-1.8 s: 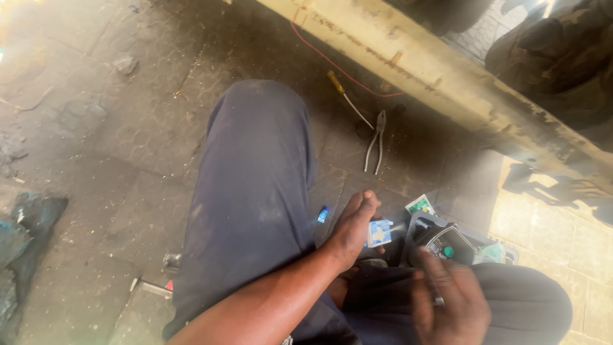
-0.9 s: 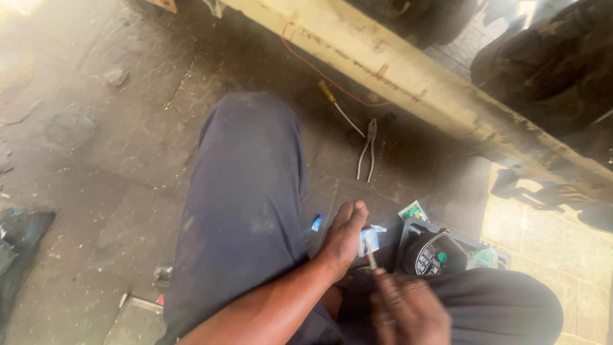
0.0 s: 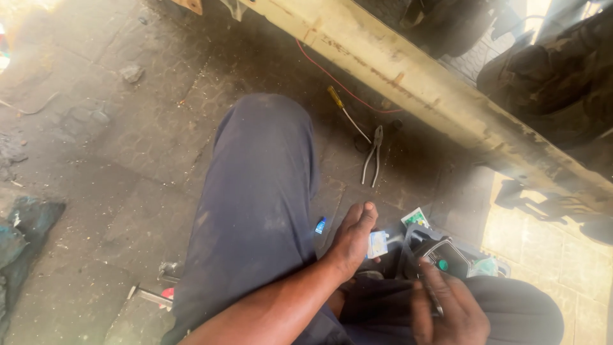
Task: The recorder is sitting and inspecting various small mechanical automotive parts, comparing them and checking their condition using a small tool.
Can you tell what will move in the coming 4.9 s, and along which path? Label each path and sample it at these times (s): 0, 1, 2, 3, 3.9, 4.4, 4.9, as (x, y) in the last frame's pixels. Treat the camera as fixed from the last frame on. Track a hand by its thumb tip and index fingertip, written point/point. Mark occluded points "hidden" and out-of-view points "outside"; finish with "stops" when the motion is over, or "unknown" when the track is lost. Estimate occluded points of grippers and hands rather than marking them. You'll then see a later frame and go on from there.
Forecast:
flat serrated metal blade: (420, 265) (434, 265) (412, 273) (428, 268) (390, 274) stops
left hand: (367, 203)/(375, 219) (375, 208)/(382, 235) (377, 214)/(381, 232) (366, 210)/(375, 226) (373, 211)/(373, 221) (374, 211)/(374, 218) (373, 212)/(372, 222)
right hand: (421, 281)/(424, 258) (451, 269)/(438, 260) (431, 282)/(417, 277) (427, 280)/(429, 258) (394, 294)/(399, 272) (388, 301)/(393, 274) (388, 300)/(392, 274)

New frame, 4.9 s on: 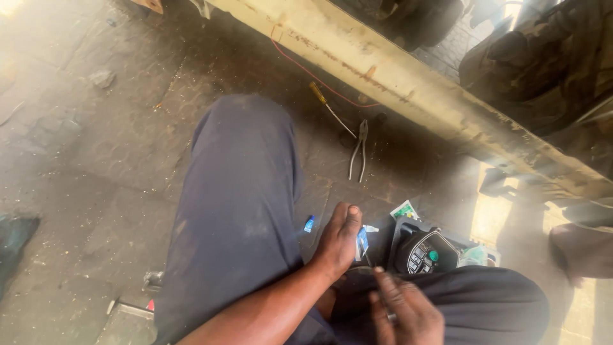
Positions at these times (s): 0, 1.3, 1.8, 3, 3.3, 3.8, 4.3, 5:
small blue and white box: (361, 243) (358, 243) (361, 242) (371, 250) (368, 257) (366, 268) (363, 272) (369, 256)
flat serrated metal blade: (374, 272) (382, 269) (391, 267) (426, 261) (420, 258) (409, 254) (405, 263) (426, 270)
left hand: (358, 208)/(358, 217) (354, 204)/(357, 215) (356, 204)/(357, 219) (363, 205)/(376, 222) (362, 206)/(379, 235) (368, 210)/(384, 248) (371, 214)/(381, 249) (359, 202)/(380, 231)
right hand: (376, 295)/(378, 269) (392, 285)/(393, 268) (395, 281)/(398, 263) (424, 260)/(420, 253) (419, 257)/(413, 250) (409, 257)/(403, 257) (400, 272)/(390, 262) (430, 273)/(423, 263)

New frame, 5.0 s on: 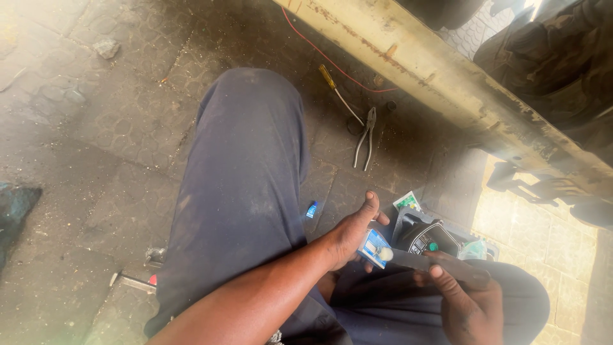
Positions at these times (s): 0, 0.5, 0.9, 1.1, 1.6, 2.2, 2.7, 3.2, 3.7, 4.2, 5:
small blue and white box: (374, 248) (375, 247) (372, 247) (370, 242) (376, 243) (373, 242) (373, 236) (373, 235) (375, 235) (377, 235) (388, 244)
flat serrated metal blade: (433, 265) (426, 258) (415, 258) (409, 257) (421, 279) (391, 270) hidden hidden hidden hidden (415, 268)
left hand: (368, 193)/(387, 224) (368, 194)/(388, 224) (368, 194)/(386, 223) (365, 193)/(384, 220) (365, 191)/(385, 220) (362, 196)/(378, 218) (363, 194)/(374, 205) (367, 194)/(374, 210) (368, 195)/(375, 210) (370, 198)/(375, 211) (382, 206)/(386, 219)
right hand: (438, 268)/(429, 258) (429, 258)/(423, 258) (418, 259)/(412, 259) (414, 258)/(408, 256) (415, 279)/(420, 260) (393, 284)/(385, 264) (396, 284)/(391, 263) (395, 286)/(392, 265) (391, 285)/(390, 262) (399, 282)/(398, 264) (414, 288)/(418, 266)

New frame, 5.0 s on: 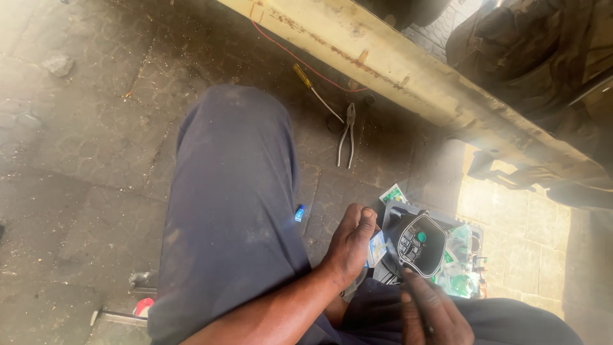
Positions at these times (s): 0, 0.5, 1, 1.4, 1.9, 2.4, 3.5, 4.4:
small blue and white box: (376, 248) (379, 247) (372, 244) (365, 243) (371, 245) (374, 252) (368, 243) (360, 242)
flat serrated metal blade: (404, 270) (415, 272) (416, 267) (374, 272) (420, 268) (418, 266) (417, 266) (371, 272)
left hand: (368, 211)/(373, 222) (373, 210)/(375, 222) (362, 204)/(367, 216) (361, 203)/(365, 216) (364, 203)/(370, 214) (369, 208)/(382, 228) (360, 200)/(369, 215) (358, 200)/(364, 213)
right hand: (404, 291)/(407, 268) (413, 290)/(416, 266) (416, 288)/(421, 263) (371, 299)/(377, 273) (446, 276)/(443, 265) (435, 265)/(426, 262) (412, 282)/(418, 259) (374, 290)/(379, 271)

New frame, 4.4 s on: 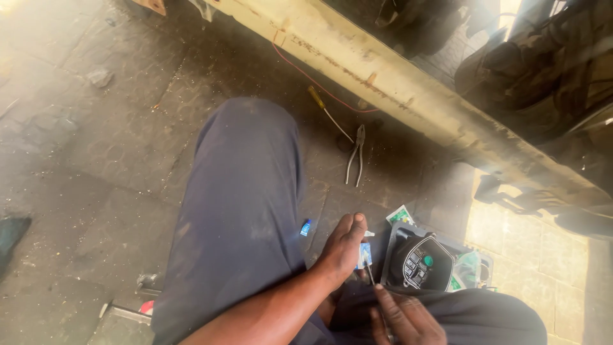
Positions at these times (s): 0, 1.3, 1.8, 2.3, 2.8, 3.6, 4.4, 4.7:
flat serrated metal blade: (374, 285) hidden hidden hidden hidden (410, 280) (431, 280) (422, 281)
left hand: (363, 213)/(369, 226) (364, 215)/(367, 229) (363, 215)/(366, 228) (365, 216)/(367, 226) (365, 213)/(366, 225) (364, 212)/(363, 221) (381, 224)/(384, 240) (380, 223)/(382, 238)
right hand: (375, 302)/(381, 283) (402, 299)/(403, 282) (404, 303)/(404, 284) (398, 296)/(401, 294) (400, 296)/(402, 273) (407, 293)/(411, 273) (438, 278)/(430, 271) (428, 279)/(420, 270)

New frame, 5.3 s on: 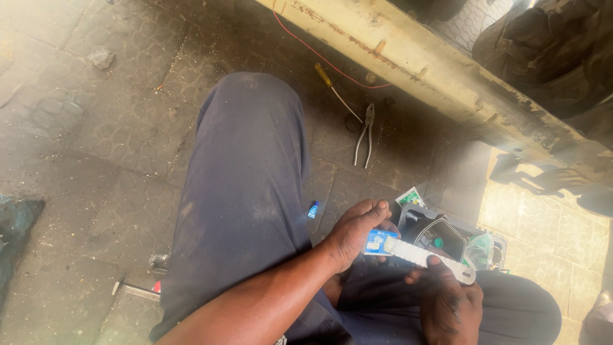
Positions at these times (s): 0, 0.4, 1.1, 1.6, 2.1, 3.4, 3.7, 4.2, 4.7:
small blue and white box: (380, 243) (378, 256) (381, 245) (381, 244) (381, 241) (377, 243) (380, 238) (379, 238) (380, 244)
left hand: (383, 200)/(389, 218) (384, 207)/(394, 226) (374, 198)/(386, 219) (370, 201)/(383, 216) (375, 198)/(382, 210) (374, 201)/(379, 211) (373, 199)/(377, 214) (372, 200)/(375, 212) (374, 199)/(385, 216)
right hand: (438, 260)/(434, 252) (426, 252)/(420, 245) (418, 278)/(422, 260) (422, 281)/(425, 261) (430, 272)/(432, 253) unknown

